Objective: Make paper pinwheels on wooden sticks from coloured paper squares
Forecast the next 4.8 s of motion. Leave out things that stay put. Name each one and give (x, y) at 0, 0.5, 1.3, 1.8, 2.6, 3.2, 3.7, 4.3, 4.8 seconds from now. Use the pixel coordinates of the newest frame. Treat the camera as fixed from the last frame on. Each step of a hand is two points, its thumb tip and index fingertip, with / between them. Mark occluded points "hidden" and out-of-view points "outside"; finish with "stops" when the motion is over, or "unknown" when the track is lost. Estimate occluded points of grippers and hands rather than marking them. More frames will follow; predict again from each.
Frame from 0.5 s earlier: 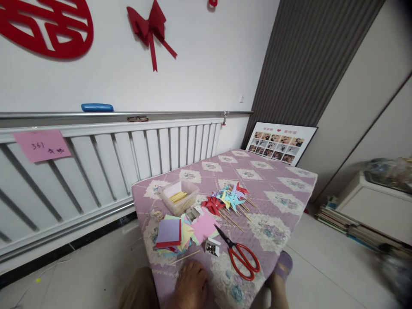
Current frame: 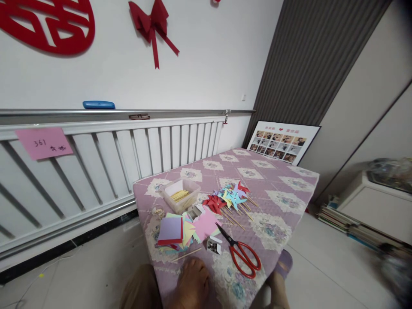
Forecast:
wooden stick: (189, 253) (189, 253) (189, 256) (204, 283) (218, 273) (202, 253) (204, 280) stops
lavender paper square: (170, 228) (170, 228) (170, 228) (170, 228) (170, 228) (171, 226) (171, 224) (155, 214) (170, 234)
left hand: (204, 281)/(209, 282) (199, 277)/(205, 278) (175, 264)/(178, 268) (193, 292)/(194, 295) (193, 291)/(193, 296) (170, 238)/(172, 227) (169, 233)/(173, 233) (153, 219)/(155, 220) unknown

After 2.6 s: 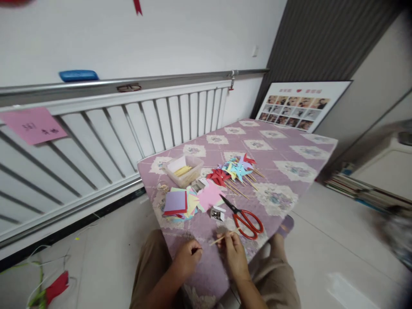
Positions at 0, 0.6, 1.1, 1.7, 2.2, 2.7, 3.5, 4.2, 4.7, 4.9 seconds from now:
wooden stick: (222, 238) (206, 221) (208, 244) stops
lavender paper square: (175, 201) (176, 199) (175, 197) (158, 189) (174, 206) (196, 231) (200, 239) (200, 244) stops
left hand: (199, 251)/(200, 254) (175, 209)/(177, 200) (174, 205)/(178, 205) (156, 193)/(159, 194) unknown
right hand: (225, 232)/(221, 239) (209, 231)/(210, 228) (210, 232)/(209, 231) (211, 232)/(210, 231) (220, 233)/(220, 243) (229, 239)/(227, 241) (210, 239)/(208, 233) (213, 266)/(198, 258) (207, 253)/(204, 248) (207, 253)/(203, 245)

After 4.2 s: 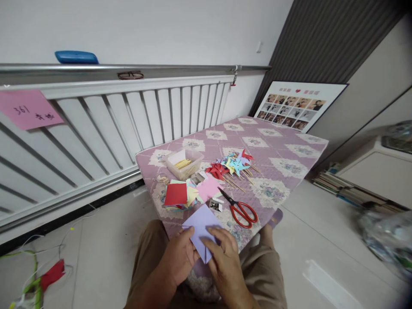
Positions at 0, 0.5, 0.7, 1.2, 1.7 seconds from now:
lavender paper square: (204, 230) (203, 227) (204, 229) (209, 228) (192, 227)
left hand: (196, 228)/(201, 224) (194, 225)/(197, 222) (193, 226)/(197, 222) (199, 227)/(202, 228) (191, 230)/(188, 230)
right hand: (216, 250)/(202, 242) (212, 238)/(208, 235) (211, 238)/(207, 232) (217, 238)/(212, 234) (240, 216)/(241, 216)

